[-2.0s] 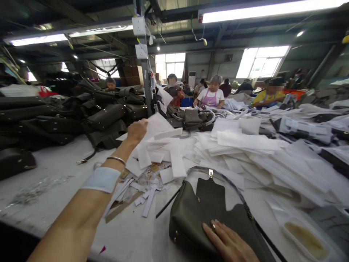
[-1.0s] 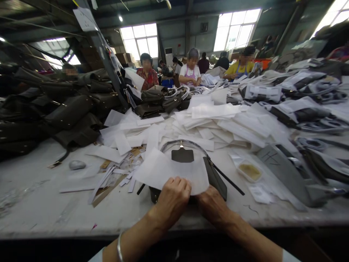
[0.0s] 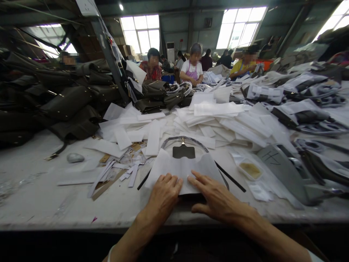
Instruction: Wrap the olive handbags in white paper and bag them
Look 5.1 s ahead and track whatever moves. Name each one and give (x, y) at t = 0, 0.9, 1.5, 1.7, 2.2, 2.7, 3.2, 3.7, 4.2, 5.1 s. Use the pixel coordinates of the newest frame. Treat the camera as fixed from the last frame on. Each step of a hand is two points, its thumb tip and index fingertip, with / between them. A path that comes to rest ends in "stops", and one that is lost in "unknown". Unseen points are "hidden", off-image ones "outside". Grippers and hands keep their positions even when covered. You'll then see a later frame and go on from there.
olive handbag: (184, 172) (184, 172) (184, 172) (184, 172) (185, 177) (185, 176) (184, 177) (184, 176) (184, 176) (184, 182)
large white wrapping sheet: (183, 172) (183, 174) (186, 170) (185, 170) (184, 180) (186, 178) (185, 182) (186, 183) stops
left hand: (180, 191)/(182, 179) (167, 192)/(180, 176) (181, 182)/(181, 170) (182, 181)/(180, 169) (184, 197)/(180, 181) (181, 180)/(183, 176) (180, 174)/(177, 165) (181, 167)/(176, 168) (181, 165)/(177, 169) (178, 167)/(174, 163)
right hand: (195, 204)/(188, 177) (193, 195)/(183, 173) (187, 193)/(185, 173) (187, 182)/(183, 171) (187, 191)/(183, 180) (190, 184)/(184, 178) (184, 176)/(185, 165) (185, 168)/(191, 168) (188, 163)/(194, 169) (196, 163)/(190, 165)

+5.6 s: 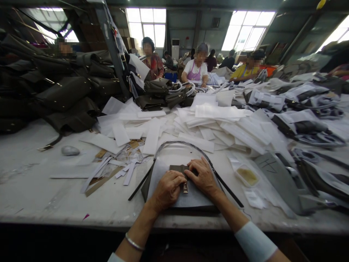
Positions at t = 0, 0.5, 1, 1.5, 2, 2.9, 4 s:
large white wrapping sheet: (181, 188) (180, 187) (180, 186) (179, 185) (178, 185) (182, 180) (180, 179)
left hand: (178, 184)/(187, 184) (184, 193)/(191, 192) (187, 212)/(190, 188) (187, 210)/(189, 192) (186, 207)/(188, 194) (184, 197)/(190, 188) (185, 198)/(188, 190)
right hand: (186, 170)/(190, 173) (187, 170)/(190, 172) (187, 171)/(190, 172) (184, 184)/(181, 184) (184, 188)/(184, 190) (203, 149)/(197, 147) (200, 184)/(189, 175)

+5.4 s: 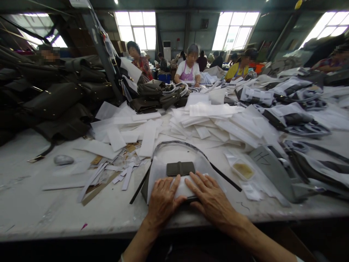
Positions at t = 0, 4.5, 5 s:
left hand: (186, 197)/(180, 176) (192, 194)/(198, 187) (188, 195)/(199, 183)
right hand: (194, 200)/(185, 181) (189, 196)/(185, 203) (226, 199)/(229, 195)

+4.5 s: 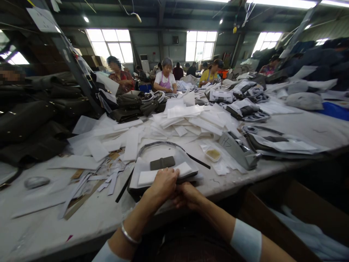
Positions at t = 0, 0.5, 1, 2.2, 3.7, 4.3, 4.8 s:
olive handbag: (162, 175) (162, 175) (162, 174) (162, 174) (156, 172) stops
large white wrapping sheet: (162, 170) (162, 171) (162, 170) (162, 169) (156, 168) stops
folded white foam pad: (162, 175) (164, 176) (164, 175) (164, 175) (155, 174) stops
small tray with yellow contents: (213, 155) (213, 155) (213, 155) (213, 155) (201, 146) (192, 147) (192, 147)
right hand: (171, 184)/(168, 191) (199, 178)/(203, 175) (196, 175)/(202, 178) (187, 187)/(180, 176) (202, 151)/(201, 152) (230, 157)/(229, 159) (236, 163)/(237, 166)

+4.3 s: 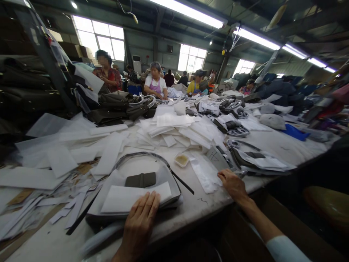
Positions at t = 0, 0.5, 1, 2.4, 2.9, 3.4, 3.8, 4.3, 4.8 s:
olive handbag: (137, 195) (138, 196) (139, 197) (126, 192) (127, 192) (132, 190) (137, 191) (140, 193) (140, 192)
large white wrapping sheet: (137, 188) (138, 190) (139, 191) (125, 187) (126, 188) (132, 186) (137, 187) (140, 189) (140, 188)
folded white foam pad: (136, 198) (138, 198) (141, 197) (118, 193) (121, 193) (130, 191) (136, 193) (140, 197) (140, 197)
white-wrapped shoulder strap: (112, 233) (112, 233) (112, 233) (123, 216) (127, 216) (132, 213) (117, 228) stops
translucent plastic band: (210, 178) (212, 179) (187, 234) (146, 177) (149, 180) (156, 194) (167, 215) (167, 233) (165, 230)
left hand: (150, 209)/(160, 196) (152, 210)/(161, 195) (156, 210)/(162, 197) (128, 211)/(141, 187) (129, 213)/(144, 190) (142, 202)/(152, 186) (152, 204)/(160, 191) (156, 207)/(164, 194) (157, 208)/(164, 194)
right hand: (218, 174)/(217, 176) (224, 180)/(225, 183) outside (170, 161)/(171, 164) (158, 166)/(158, 173) (165, 197)/(168, 200) (167, 216)/(173, 220) outside (155, 181)/(155, 178)

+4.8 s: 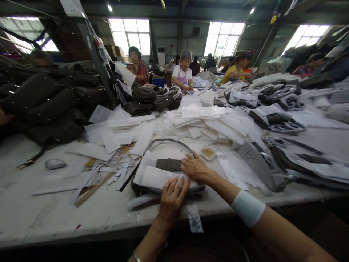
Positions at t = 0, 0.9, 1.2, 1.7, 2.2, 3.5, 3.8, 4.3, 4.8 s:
translucent plastic band: (192, 210) (192, 210) (194, 217) (192, 214) (187, 184) (191, 179) (192, 178) (193, 177) (190, 178)
piece of clear tape: hidden hidden hidden hidden hidden hidden (284, 171) (299, 179) (274, 195)
left hand: (183, 192)/(190, 182) (182, 195)/(188, 185) (182, 196)/(189, 186) (185, 196)/(192, 185) (188, 198)/(190, 187) (191, 195)/(195, 188) stops
right hand: (181, 168)/(180, 166) (193, 195)/(189, 197) (202, 229)/(191, 221) (201, 232)/(195, 239) (188, 182)/(188, 186) (249, 154)/(249, 156) (279, 165)/(283, 173) (300, 175)/(303, 183) (275, 193)/(285, 200)

